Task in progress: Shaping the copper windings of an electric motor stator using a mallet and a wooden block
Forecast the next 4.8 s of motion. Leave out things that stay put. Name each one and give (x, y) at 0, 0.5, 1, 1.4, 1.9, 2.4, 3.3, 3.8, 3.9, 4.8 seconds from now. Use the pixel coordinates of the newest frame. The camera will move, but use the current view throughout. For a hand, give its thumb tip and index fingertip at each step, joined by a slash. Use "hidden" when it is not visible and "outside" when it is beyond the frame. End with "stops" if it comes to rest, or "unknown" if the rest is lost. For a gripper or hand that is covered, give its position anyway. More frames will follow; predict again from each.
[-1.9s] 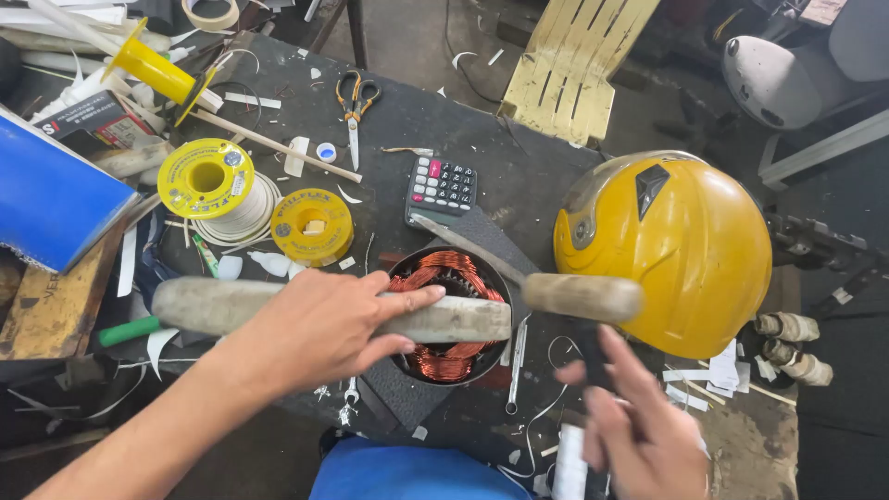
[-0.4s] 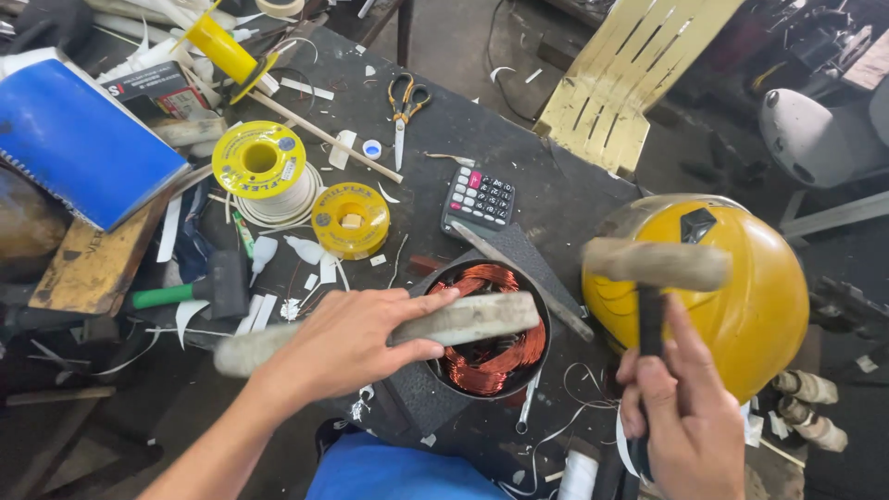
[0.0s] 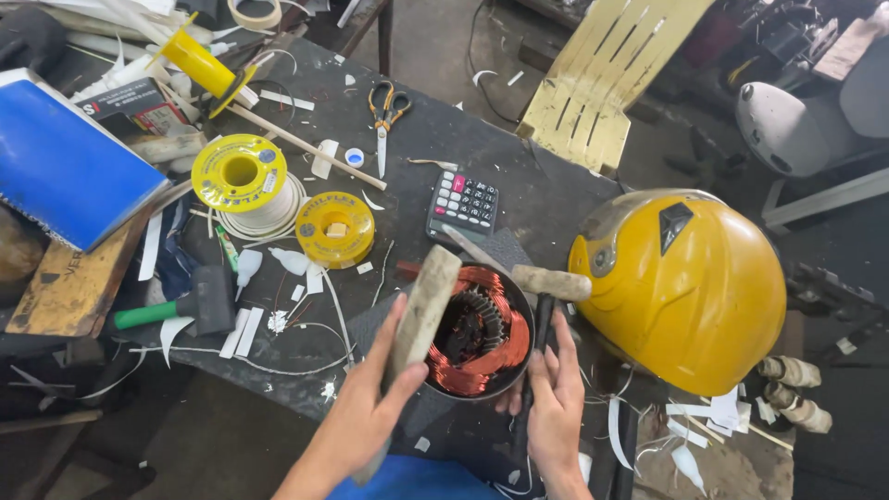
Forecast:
mallet with pale head and black handle: (546, 303) (584, 339) (786, 298) (688, 260) (709, 260) (562, 262) (657, 263) (618, 248) (662, 264) (687, 251)
flat pale wooden block: (406, 354) (368, 320) (370, 345) (349, 345) (364, 352) (368, 353) (359, 342) (368, 351) (362, 338) (360, 359)
left hand: (425, 365)/(403, 294) (443, 326)/(457, 268) (455, 344)/(462, 283) (433, 339)/(442, 276) (450, 338)/(451, 278) (453, 337)/(458, 278) (451, 331)/(451, 267) (456, 348)/(463, 286) (451, 341)/(464, 281) (444, 334)/(445, 277)
right hand: (534, 354)/(561, 310) (580, 397)/(598, 346) (766, 401)/(814, 294) (687, 354)/(717, 277) (706, 361)/(744, 268) (578, 351)/(563, 353) (670, 362)/(690, 277) (636, 337)/(647, 260) (675, 357)/(697, 276) (704, 354)/(727, 266)

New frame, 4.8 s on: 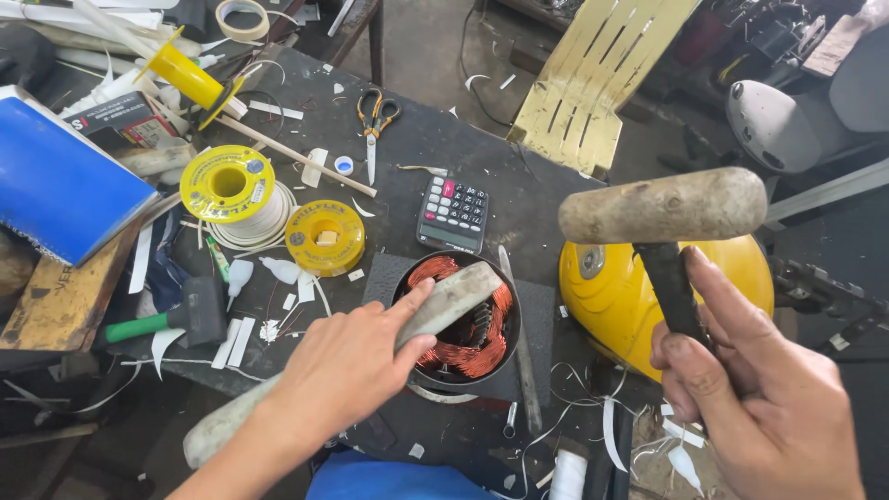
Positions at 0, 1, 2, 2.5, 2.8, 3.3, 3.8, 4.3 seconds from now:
mallet with pale head and black handle: (661, 247) (526, 276) (613, 338) (850, 348) (689, 295) (851, 278) (669, 279) (567, 289)
flat pale wooden block: (344, 364) (381, 355) (375, 335) (379, 337) (372, 333) (380, 324) (380, 317) (416, 341)
motor stator with copper windings: (456, 319) (453, 315) (479, 303) stops
left hand: (428, 337)/(428, 279) (426, 354)/(392, 302) (462, 340)/(454, 269) (459, 344)/(460, 276) (459, 333)/(458, 267) (465, 334)/(480, 275) (454, 331)/(477, 269) (467, 354)/(423, 266)
right hand: (680, 350)/(701, 262) (522, 318)/(546, 278) (618, 401)/(629, 343) (781, 416)/(838, 349) (683, 377)/(710, 309) (832, 388)/(888, 275) (679, 366)/(700, 286) (559, 337)/(597, 300)

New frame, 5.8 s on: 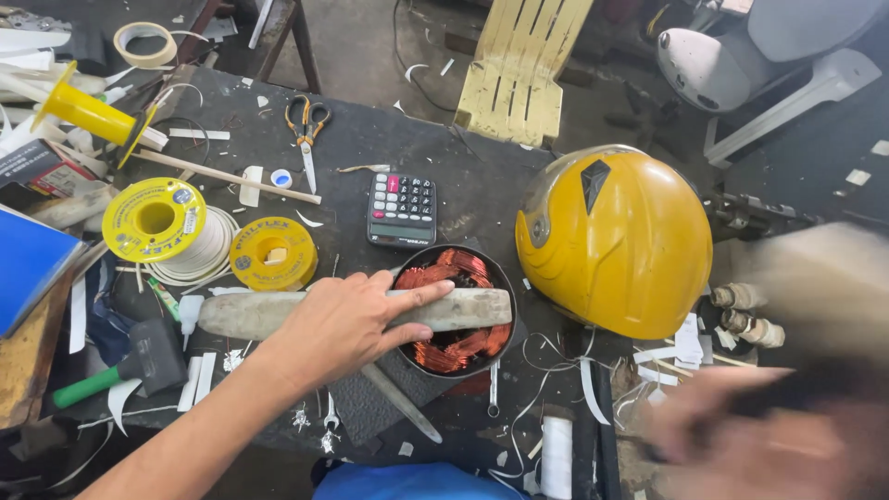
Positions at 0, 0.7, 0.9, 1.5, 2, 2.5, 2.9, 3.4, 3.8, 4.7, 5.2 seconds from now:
mallet with pale head and black handle: (831, 333) (724, 242) (821, 223) (611, 225) (536, 282) (569, 355) (568, 341) (817, 476) (739, 325) (547, 273) (523, 290)
flat pale wooden block: (356, 312) (351, 338) (355, 346) (357, 307) (387, 281) (347, 320) (325, 368) (335, 317) (320, 327) (325, 368) (354, 395)
motor stator with copper windings: (453, 311) (453, 311) (453, 311) (453, 311) (447, 318) (437, 338) stops
left hand: (429, 336)/(450, 283) (436, 328)/(433, 267) (440, 329)/(432, 268) (392, 339)/(358, 277) (408, 304)/(396, 259) (425, 324)/(408, 247) (417, 385)/(428, 315) (412, 358)/(436, 299) (386, 350)/(407, 276) (417, 365)/(423, 301) (389, 391)/(361, 321)
right hand: (757, 428)/(684, 451) (721, 335)/(760, 244) (807, 393)/(789, 316) (596, 286)/(633, 235) (517, 337)/(550, 289) (565, 418)/(588, 359) (586, 401)/(589, 341) (698, 461)/(697, 475) (706, 388)/(743, 316) (575, 356)/(574, 294) (516, 350)/(541, 294)

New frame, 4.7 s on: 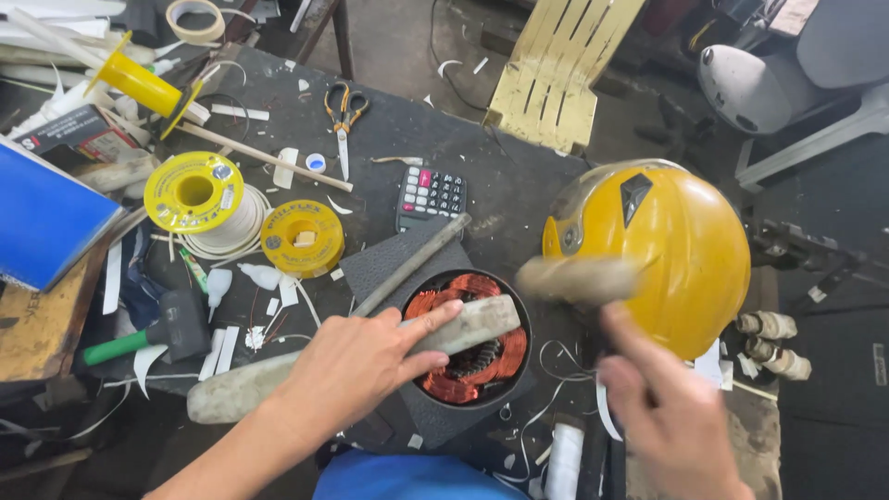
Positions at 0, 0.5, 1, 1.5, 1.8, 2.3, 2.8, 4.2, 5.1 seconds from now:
mallet with pale head and black handle: (586, 289) (558, 305) (621, 316) (824, 457) (628, 309) (645, 278) (561, 275) (535, 373) (551, 391)
flat pale wooden block: (354, 360) (379, 389) (336, 352) (338, 327) (337, 329) (334, 375) (343, 356) (355, 285) (229, 331)
motor stator with copper windings: (465, 337) (464, 343) (443, 332) (443, 332) (443, 332) (443, 332) (443, 332) (432, 318) (439, 304)
left hand: (445, 367)/(455, 303) (414, 389)/(391, 317) (418, 376)/(439, 308) (417, 360)/(442, 298) (412, 362)/(437, 298) (422, 368)/(423, 300) (421, 367)/(433, 301) (394, 287)/(377, 240) (233, 309)/(236, 280)
right hand: (608, 375)/(613, 313) (544, 363)/(574, 308) (624, 393)/(638, 316) (792, 460)/(792, 449) (630, 384)/(646, 321) (681, 365)/(690, 280) (598, 350)/(589, 284) (529, 425)/(553, 360) (548, 435)/(567, 388)

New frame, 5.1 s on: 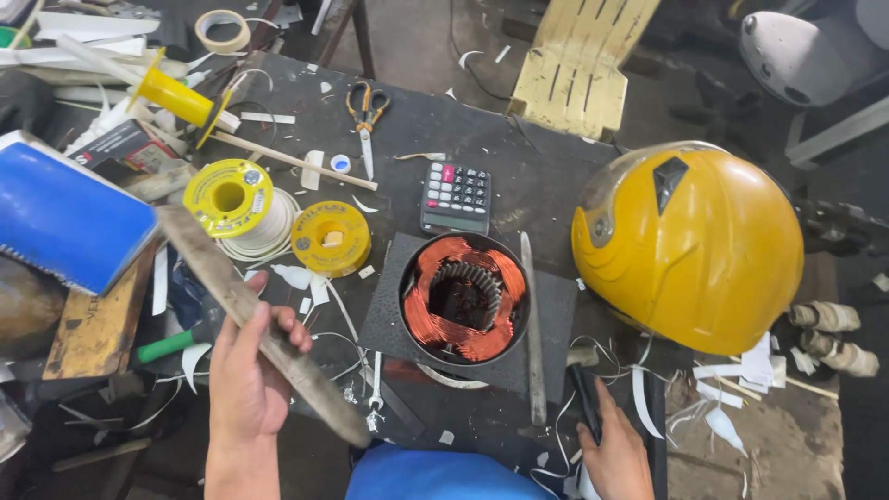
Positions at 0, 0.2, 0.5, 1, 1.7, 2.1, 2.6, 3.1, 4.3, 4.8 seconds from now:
mallet with pale head and black handle: (582, 382) (584, 382) (583, 383) (582, 363) stops
flat pale wooden block: (261, 328) (177, 307) (117, 256) (305, 316) (327, 332) stops
motor stator with copper windings: (464, 299) (464, 299) (464, 299) (464, 299) (464, 299) (461, 297) (458, 315) stops
thin pointed wooden stick: (533, 328) (533, 328) (533, 328) (533, 328) (542, 348) (561, 394) (547, 399) (539, 410) (460, 454) (586, 372)
dark textured square pad: (468, 318) (468, 318) (468, 318) (468, 318) (468, 318) (463, 317) (453, 307) stops
left hand: (263, 306)/(266, 278) (182, 316)/(186, 254) (224, 297)/(171, 215) (322, 301)/(284, 290) (394, 336)/(402, 292) (405, 359)/(437, 306) (461, 387)/(447, 348) (465, 385)/(456, 351) (446, 388)/(447, 358) (490, 398)/(468, 337)

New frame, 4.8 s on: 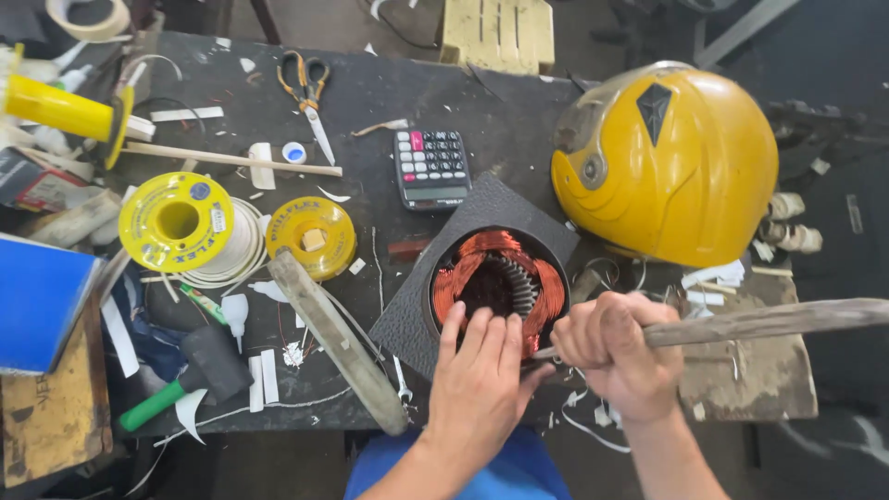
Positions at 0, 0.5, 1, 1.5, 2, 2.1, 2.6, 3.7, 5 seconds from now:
motor stator with copper windings: (497, 296) (498, 282) (498, 278) (499, 273) (502, 271) (502, 276) (510, 263) (518, 258) (526, 256)
thin pointed wooden stick: (694, 331) (827, 232) (672, 228) (684, 281) (707, 307) (692, 280) (795, 246) (693, 222) (754, 309)
dark textured square pad: (479, 292) (497, 290) (494, 285) (492, 279) (493, 278) (492, 282) (505, 292) (500, 277) (493, 283)
left hand: (555, 369)/(516, 315) (571, 361)/(516, 287) (574, 323)/(526, 301) (567, 326)/(523, 298) (560, 329)/(520, 292) (559, 335)/(520, 304) (532, 344)/(505, 281) (499, 264)/(454, 208) (579, 312)/(549, 288)
right hand: (619, 308)/(608, 354) (777, 243)/(782, 281) (608, 292)/(637, 286) (603, 316)/(612, 323) (607, 315)/(615, 339) (620, 275)/(597, 324) (785, 230)/(785, 272) (759, 209)/(748, 234) (707, 298)/(668, 333)

